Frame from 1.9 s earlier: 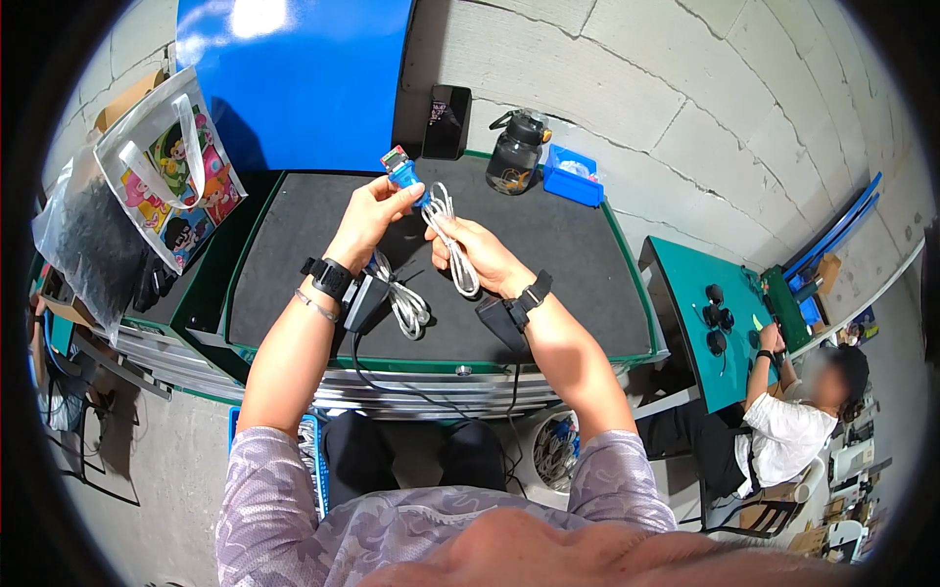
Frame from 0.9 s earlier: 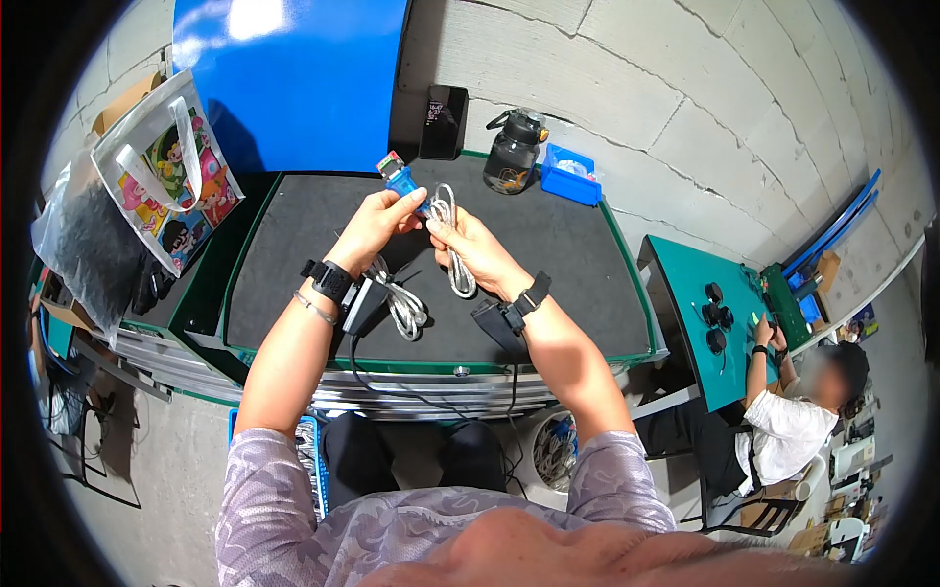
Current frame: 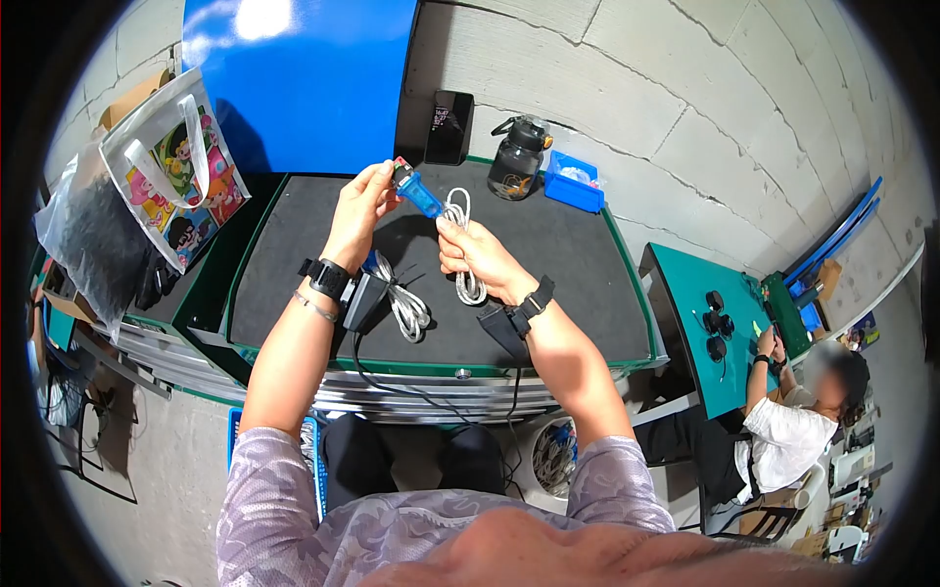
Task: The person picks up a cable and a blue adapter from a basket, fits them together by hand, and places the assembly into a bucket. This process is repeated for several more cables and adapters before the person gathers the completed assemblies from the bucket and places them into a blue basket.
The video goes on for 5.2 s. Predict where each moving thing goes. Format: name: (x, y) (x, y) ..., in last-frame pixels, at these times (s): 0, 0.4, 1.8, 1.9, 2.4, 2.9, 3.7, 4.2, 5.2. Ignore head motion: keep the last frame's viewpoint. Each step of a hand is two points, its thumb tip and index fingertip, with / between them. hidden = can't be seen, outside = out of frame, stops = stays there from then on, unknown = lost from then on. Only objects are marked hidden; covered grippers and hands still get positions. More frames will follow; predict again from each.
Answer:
coiled grey cable with blue adapter: (457, 235) (456, 244) (469, 207) (469, 207) (474, 202) (475, 200) (474, 201) stops
left hand: (385, 162)/(403, 168) (390, 166)/(404, 172) (437, 229)/(436, 213) (439, 234)/(439, 218) (436, 207)/(443, 210) (437, 215)/(435, 207) (441, 220)/(442, 206) (445, 229)/(441, 220) (442, 230)/(436, 204)
right hand: (444, 220)/(453, 242) (440, 223)/(431, 245) (477, 200)/(463, 198) (478, 201)/(463, 200) (487, 195)/(469, 193) (486, 193)/(470, 192) (484, 194)/(467, 195) (483, 194)/(464, 199) (474, 200)/(461, 194)

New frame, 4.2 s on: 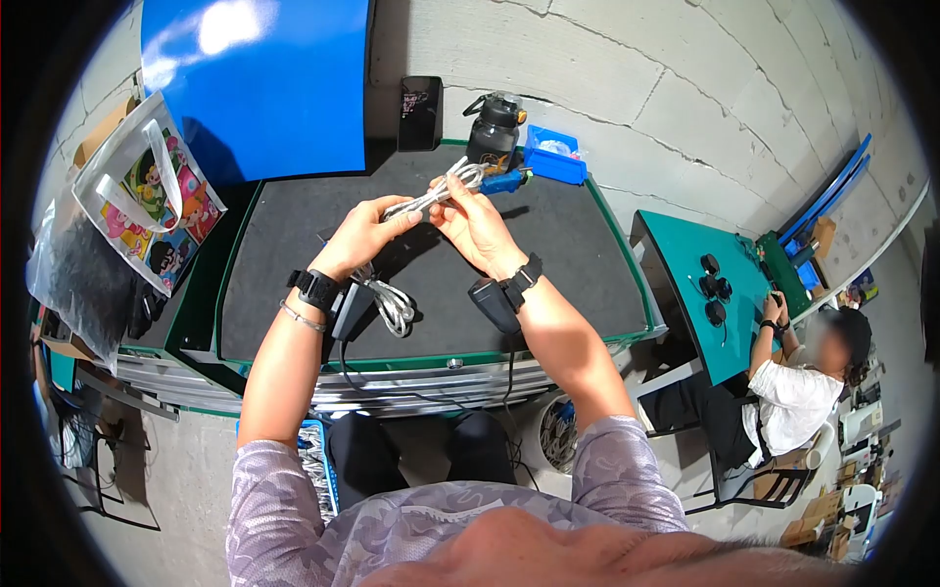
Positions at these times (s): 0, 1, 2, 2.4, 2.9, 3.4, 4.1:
coiled grey cable with blue adapter: (445, 189) (439, 187) (438, 184) (442, 186) (443, 183) (449, 187) (447, 211)
left hand: (420, 218)/(416, 209) (416, 219)/(408, 193) (418, 218)/(412, 195) (420, 225)/(416, 213) (429, 222)/(430, 231) (436, 227)/(432, 234) (431, 248)/(437, 245)
right hand: (456, 177)/(437, 185) (446, 184)/(432, 180) (440, 190)/(432, 192) (435, 192)/(432, 197) (434, 194)/(426, 188) (441, 193)/(433, 194) (443, 206)/(431, 208)

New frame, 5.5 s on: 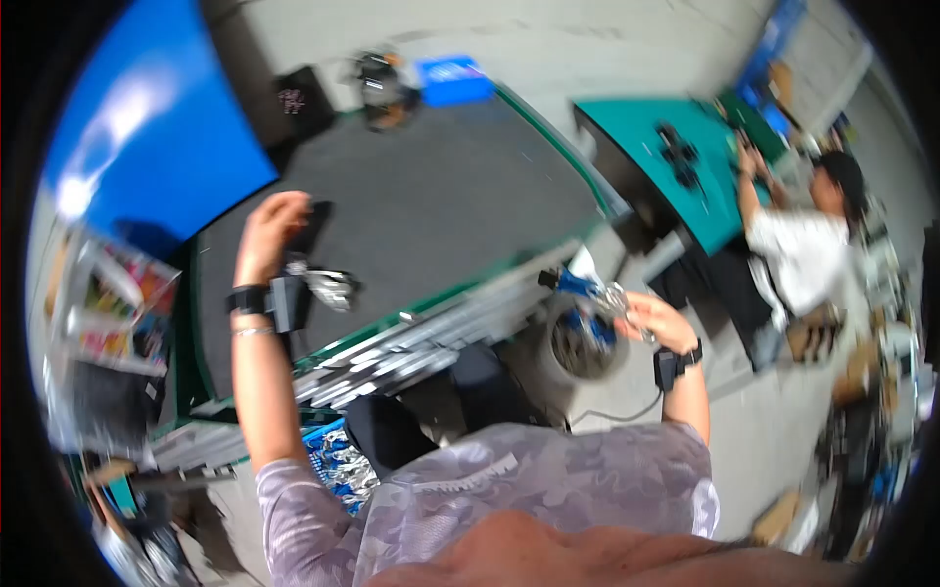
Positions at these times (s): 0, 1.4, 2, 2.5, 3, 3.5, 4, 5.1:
coiled grey cable with blue adapter: (316, 279) (316, 279) (308, 284) (313, 173) (326, 170) (326, 167) (318, 169) (326, 176)
left hand: (299, 201)/(307, 198) (294, 197)/(301, 192) (242, 191)/(250, 189) (257, 186)/(271, 187) (319, 198)/(320, 201) (325, 212)/(334, 197) (331, 218)/(321, 199) (328, 220)/(342, 204)
right hand: (629, 314)/(606, 309) (526, 306)/(508, 294) (298, 295)/(314, 277) (320, 170)/(310, 171) (327, 159)/(315, 155) (329, 158)/(315, 142) (328, 166)/(313, 139) (334, 157)/(325, 152)

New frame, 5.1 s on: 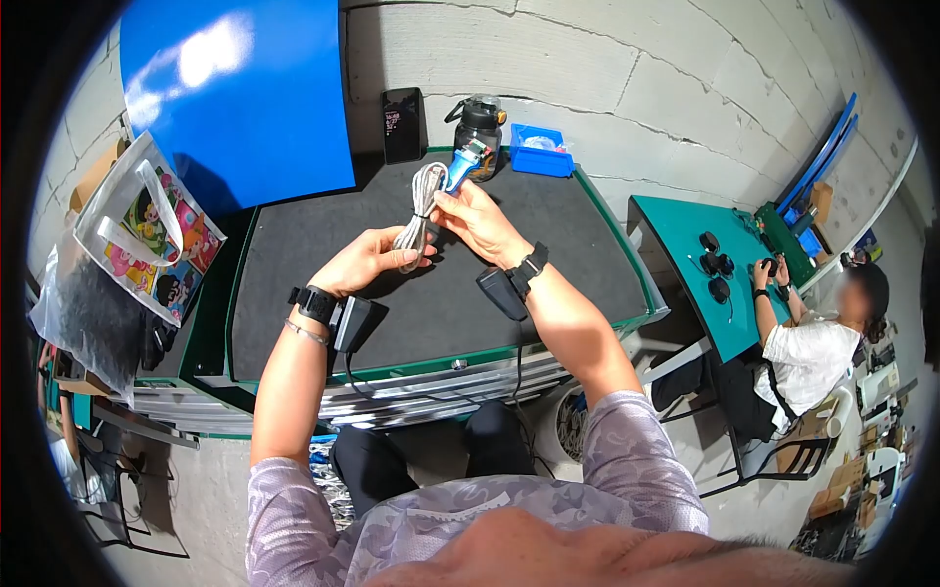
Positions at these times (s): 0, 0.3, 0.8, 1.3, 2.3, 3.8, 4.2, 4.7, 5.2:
coiled grey cable with blue adapter: (425, 208) (424, 214) (421, 219) (441, 217) (436, 251) (436, 242) (433, 244) (432, 253) (436, 237)
left hand: (418, 252)/(432, 241) (422, 259)/(431, 246) (419, 250)/(428, 251) (398, 214)/(412, 217) (389, 212)/(388, 211) (357, 195)/(366, 198) (374, 209)/(376, 216) (385, 239)/(376, 236) (356, 190)/(364, 183)
right hand: (440, 195)/(430, 186) (432, 198)/(430, 191) (433, 194)/(425, 173) (432, 198)/(440, 170) (413, 258)/(404, 229) (415, 248)/(407, 216) (416, 252)/(403, 219) (414, 266)/(402, 235) (420, 219)/(418, 191)

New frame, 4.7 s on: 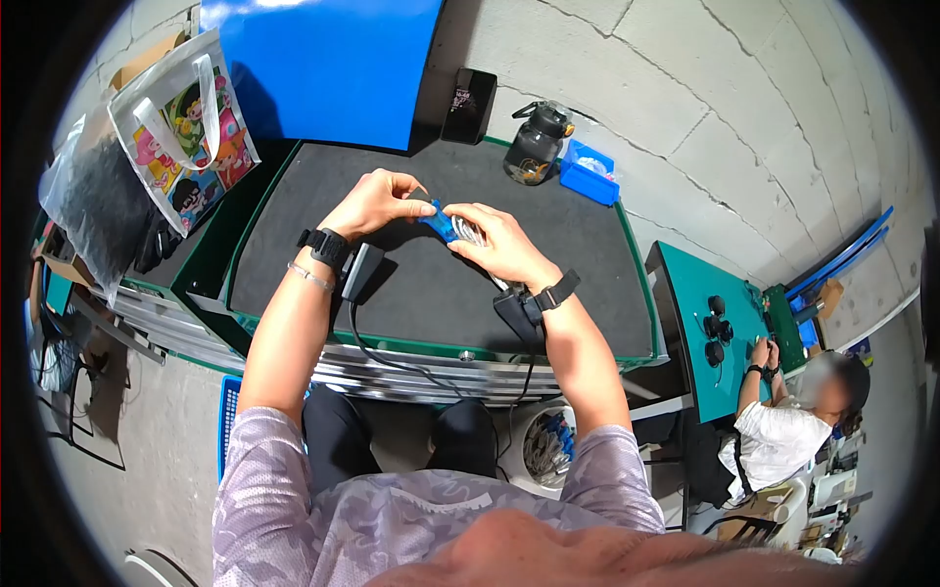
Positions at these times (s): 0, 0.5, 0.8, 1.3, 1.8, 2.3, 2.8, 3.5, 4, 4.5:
coiled grey cable with blue adapter: (472, 239) (481, 225) (489, 195) (486, 181) (486, 186) (492, 191) (468, 190) (466, 186) (473, 194) (470, 186)
left hand: (432, 211)/(422, 205) (420, 153)/(426, 150) (468, 230)/(471, 229) (447, 209)/(443, 192) (451, 195)/(454, 216) (465, 223)/(466, 228) (444, 217)/(437, 193) (450, 206)/(441, 191) (462, 219)/(452, 204) (448, 191)/(446, 212)
right hand: (453, 246)/(449, 212) (474, 202)/(478, 175) (513, 176)/(520, 152) (526, 172)/(520, 155) (530, 171)/(517, 162) (538, 167)/(503, 158) (516, 176)/(481, 182) (514, 179)/(485, 182) (521, 174)/(490, 184) (520, 176)/(497, 187)

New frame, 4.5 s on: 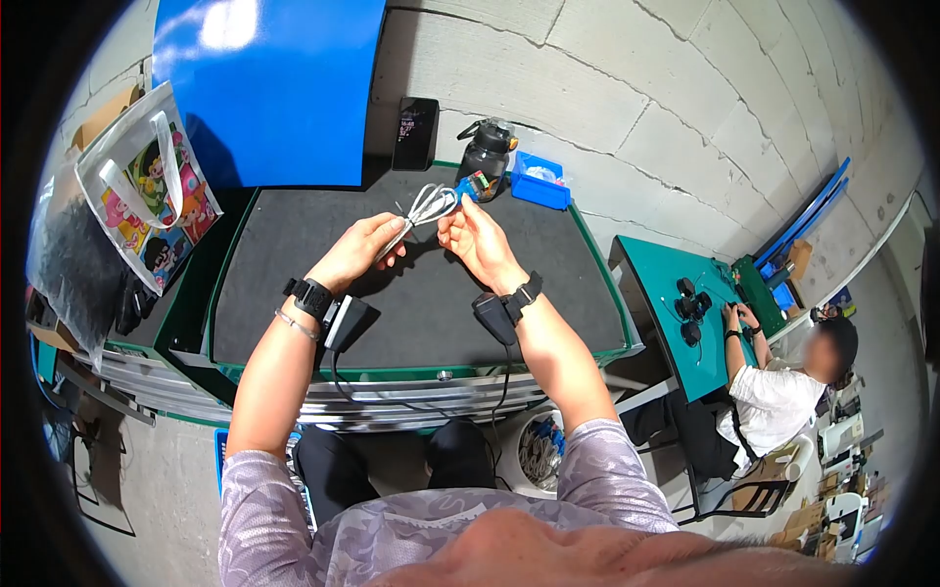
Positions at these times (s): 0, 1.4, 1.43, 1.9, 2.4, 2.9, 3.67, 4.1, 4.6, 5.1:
coiled grey cable with blue adapter: (423, 213) (616, 385) (622, 406) (570, 491) (539, 449) hidden hidden hidden hidden hidden
left hand: (403, 221)/(404, 241) (400, 210)/(412, 230) (399, 210)/(410, 230) (334, 207)/(349, 205) (252, 393)/(243, 363) (213, 407)/(221, 409) (299, 539)/(304, 539) (291, 517)/(297, 516) (268, 479)/(267, 493) (289, 492)/(294, 494)
right hand: (470, 197)/(449, 210) (616, 398)/(602, 378) (621, 411)/(609, 396) (571, 478)/(568, 486) (546, 438)/(549, 441) (524, 465)/(525, 452) (480, 432)/(463, 419) (282, 382)/(241, 347) (274, 381)/(237, 334) (272, 380)/(240, 329)

